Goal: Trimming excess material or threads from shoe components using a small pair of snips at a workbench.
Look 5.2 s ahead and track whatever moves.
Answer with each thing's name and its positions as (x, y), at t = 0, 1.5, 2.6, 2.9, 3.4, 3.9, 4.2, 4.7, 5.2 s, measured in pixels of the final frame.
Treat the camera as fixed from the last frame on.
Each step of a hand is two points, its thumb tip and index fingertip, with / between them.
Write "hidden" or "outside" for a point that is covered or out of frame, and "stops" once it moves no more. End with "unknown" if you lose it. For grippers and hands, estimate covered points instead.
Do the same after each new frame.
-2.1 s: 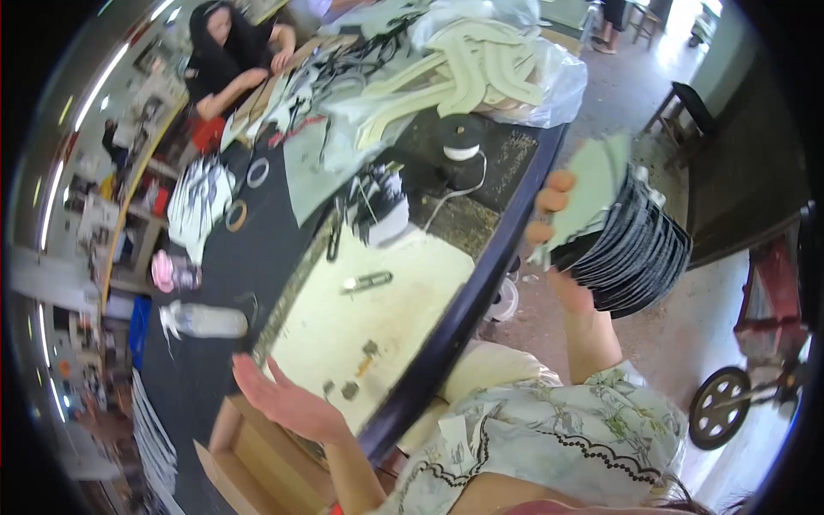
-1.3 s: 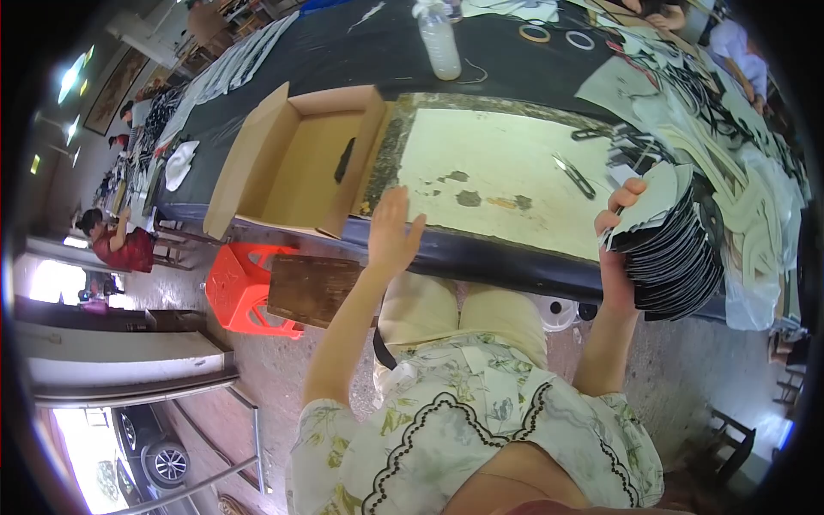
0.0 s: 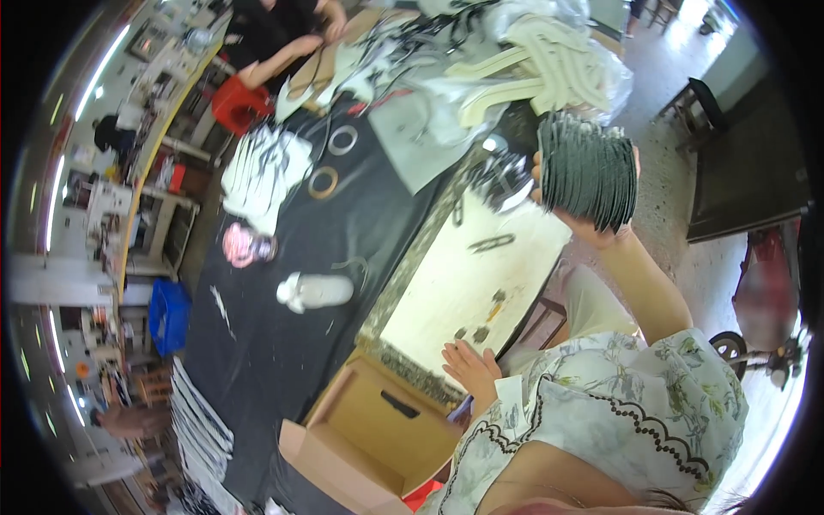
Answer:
thick stack of black-edged shoe pieces: (587, 171) (643, 19) (592, 7) (594, 5) (599, 0) (599, 0) (599, 0) (599, 0) hidden
bundle of grey shoe pieces with black trim: (500, 180) (500, 180) (500, 180) (500, 180) (500, 180) (500, 180) (500, 180) (491, 196) (514, 171)
left hand: (492, 347)/(462, 337) (638, 48)/(629, 35) (589, 7)/outside (586, 2)/outside (630, 30)/(619, 19) (712, 339)/(707, 351) (661, 359)/(652, 367) (541, 394)/(528, 395) (490, 344)/(465, 332)
right hand: (633, 146)/(567, 132) (641, 4)/(642, 7) (598, 6)/(596, 4) (604, 4)/(603, 4) (603, 4)/outside (651, 145)/(640, 145) (585, 212)/(570, 208) (512, 202)/(463, 168) (523, 181)/(500, 135)

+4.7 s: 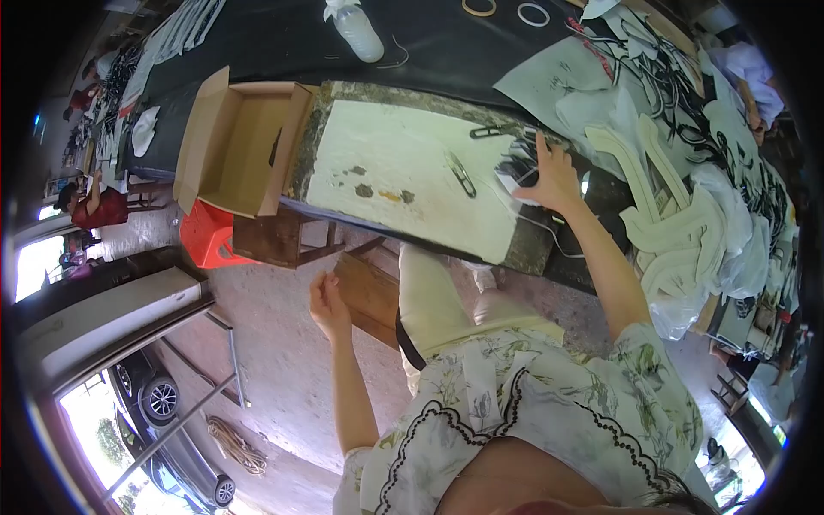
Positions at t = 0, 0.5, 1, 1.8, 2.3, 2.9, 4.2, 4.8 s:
bundle of grey shoe pieces with black trim: (521, 167) (553, 186) (382, 166) (405, 124) (405, 126) (408, 128) (402, 92) (397, 124)
short tie string: hidden hidden (386, 156) (411, 88) (395, 82) (414, 97) (431, 57) (431, 57)
left hand: (330, 279)/(326, 268) (367, 211)/(372, 181) (337, 172)/(339, 151) (415, 45)/(415, 50) outside (423, 29)/(421, 28) (381, 80)/(387, 61) (373, 146)/(369, 122)
right hand: (521, 192)/(543, 131) (546, 198)/(590, 166) (413, 182)/(391, 155) (392, 162)/(428, 101) (405, 156)/(410, 103) (402, 158)/(429, 105) (396, 119)/(409, 74) (400, 147)/(413, 101)

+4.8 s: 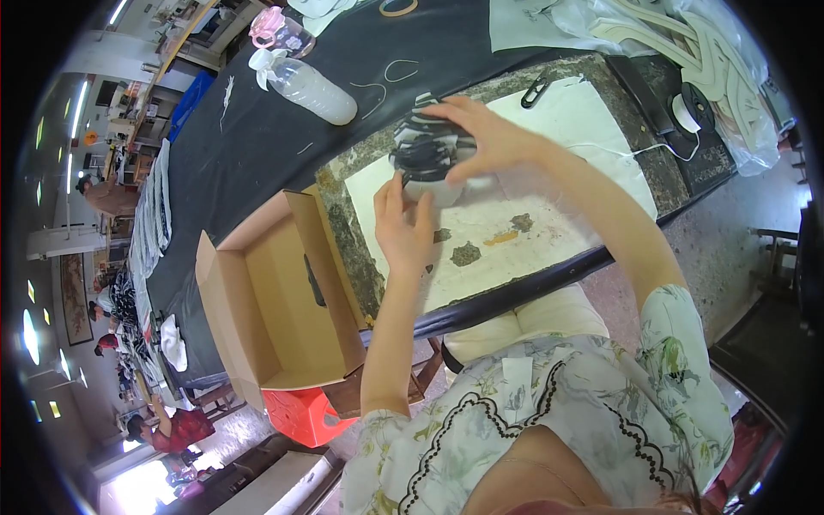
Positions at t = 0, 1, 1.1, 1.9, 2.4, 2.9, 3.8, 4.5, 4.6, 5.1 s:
bundle of grey shoe pieces with black trim: (431, 148) (458, 144) stops
grey shoe piece with black edge: hidden (448, 201) (450, 204) (511, 246) (513, 245) (515, 244) (509, 245) (504, 260) (504, 259) (517, 255)
thin white tape strand: (631, 152) (631, 152) (631, 152) (632, 160) (620, 188) (616, 191) (617, 201) (607, 194) (608, 194) (613, 186)
left hand: (423, 197)/(397, 173) (435, 209)/(423, 214) (435, 213)/(426, 215) (491, 269)/(483, 251) (495, 246)/(494, 239) (492, 250)/(492, 243) (494, 276)/(493, 275) (508, 290)/(504, 267) (507, 288)/(503, 265) (502, 278)/(498, 251)
right hand: (455, 174)/(427, 111) (543, 109)/(539, 91) (566, 121)/(560, 106) (528, 194)/(524, 201) (516, 209)/(519, 220) (512, 209)/(515, 219) (524, 273)/(530, 273) (510, 245)/(517, 254) (510, 244)/(517, 254) (525, 236)/(534, 244)

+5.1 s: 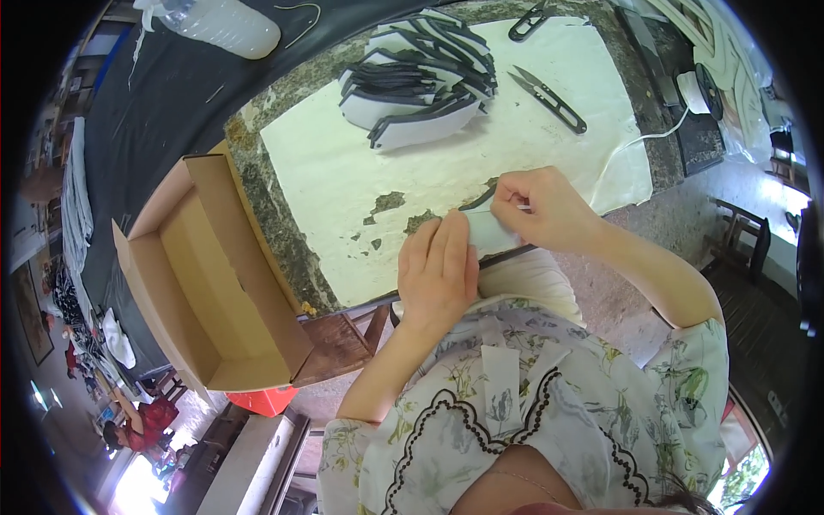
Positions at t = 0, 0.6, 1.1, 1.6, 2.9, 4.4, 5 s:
black thread snips: (550, 99) (550, 99) (550, 99) (550, 99) (546, 199) (593, 144) (575, 183)
grey shoe piece with black edge: (488, 224) (496, 223) (506, 217) (505, 211) (501, 208) (493, 207) (494, 222)
thin white tape strand: (614, 154) (623, 154) (629, 151) (634, 149) (616, 166) (558, 195) (665, 174)
left hand: (467, 250)/(465, 220) (465, 250)/(476, 208) (474, 249)/(485, 203) (480, 239)/(499, 192) (496, 256)/(502, 225) (485, 260)/(499, 229) (474, 255)/(473, 221)
right hand: (499, 202)/(510, 212) (499, 193)/(508, 192) (504, 182)/(515, 177) (522, 172)/(532, 172) (551, 209)/(562, 200) (568, 183)/(572, 173) (556, 194)/(561, 192)

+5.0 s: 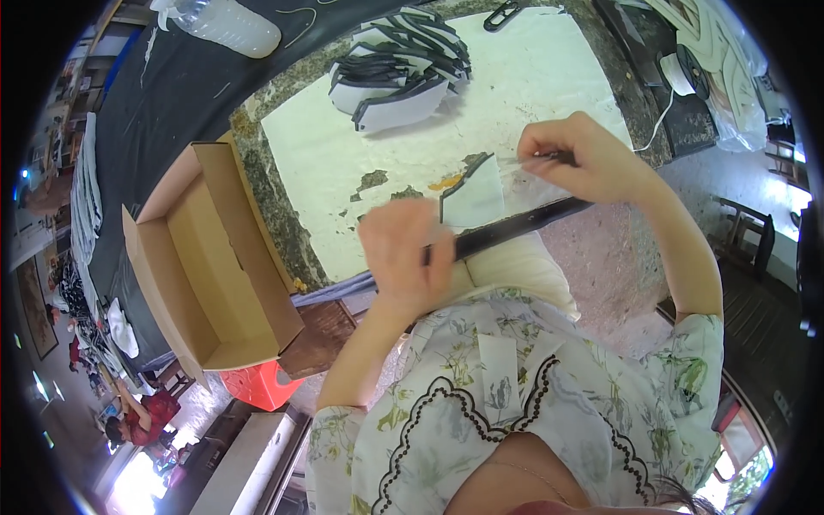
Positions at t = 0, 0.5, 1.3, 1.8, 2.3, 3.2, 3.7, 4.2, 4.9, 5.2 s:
black thread snips: (551, 157) (483, 215) (463, 184) (457, 187) (475, 174) (471, 164) (481, 145) (491, 137) (559, 178) (505, 167)
grey shoe piece with black edge: (472, 196) (470, 191) (471, 211) (471, 211) (479, 207) (483, 199) (488, 194) stops
thin white tape strand: (644, 145) (618, 162) (618, 161) (617, 163) (625, 160) (628, 158) (639, 148) (636, 151) (589, 156) (589, 156)
left hand: (455, 229)/(451, 193) (484, 228)/(488, 238) (461, 244)/(462, 219) (462, 237)/(457, 211) (454, 231)/(455, 198) (462, 233)/(468, 189) (463, 228)/(472, 181) (468, 219)/(479, 168) stops
right hand: (532, 167)/(537, 165) (498, 204)/(480, 191) (465, 195)/(478, 198) (464, 196)/(478, 200) (487, 187)/(499, 188) (485, 174)/(497, 168) (497, 159)/(511, 164) (504, 153)/(521, 158) (550, 177)/(563, 168) (503, 179)/(526, 179)

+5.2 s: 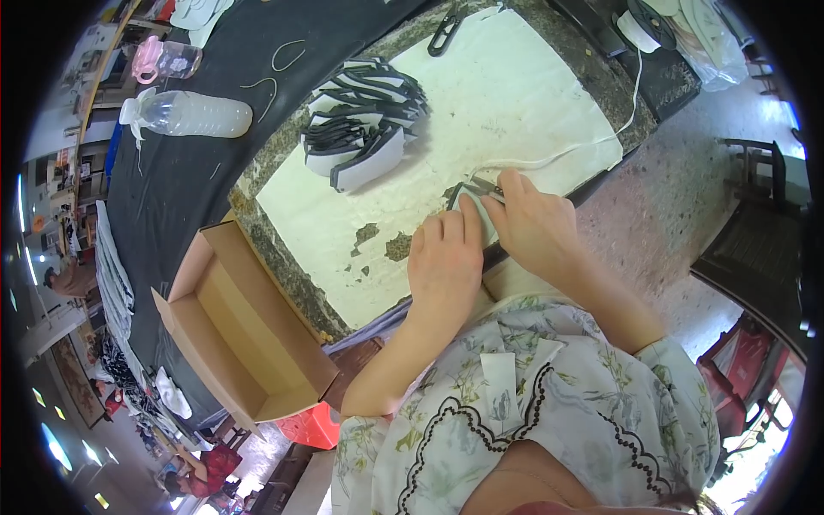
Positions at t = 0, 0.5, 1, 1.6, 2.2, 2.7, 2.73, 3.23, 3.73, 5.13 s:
black thread snips: (485, 188) (498, 177) (503, 134) (509, 222) (451, 157) (470, 166) (469, 167) (440, 215) (440, 224) (454, 207)
grey shoe piece with black edge: (472, 214) (471, 210) (356, 236) (319, 244) stops
grey shoe piece with black edge: hidden hidden (375, 159) (381, 152) (416, 175) (458, 227) (456, 229) (465, 246) (460, 249) (468, 239)
thin white tape strand: (566, 152) (561, 134) (624, 126) (611, 103) (573, 122) (579, 136) (578, 137) (544, 143) (540, 148) (550, 123)
left hand: (463, 243)/(461, 199) (462, 243)/(462, 198) (379, 268)/(371, 247) (372, 179)/(363, 178) (399, 185)/(386, 175) (445, 256)/(436, 241) (450, 264)/(443, 247) (460, 273)/(453, 254) (459, 272)/(441, 257) (454, 270)/(442, 232)
right hand: (486, 201)/(509, 193) (497, 189)/(513, 182) (516, 144)/(517, 130) (514, 227)/(491, 216) (446, 186)/(446, 206) (459, 191)/(467, 199) (459, 194)/(468, 200) (442, 236)/(457, 238) (445, 232)/(457, 230) (461, 213)/(478, 208)

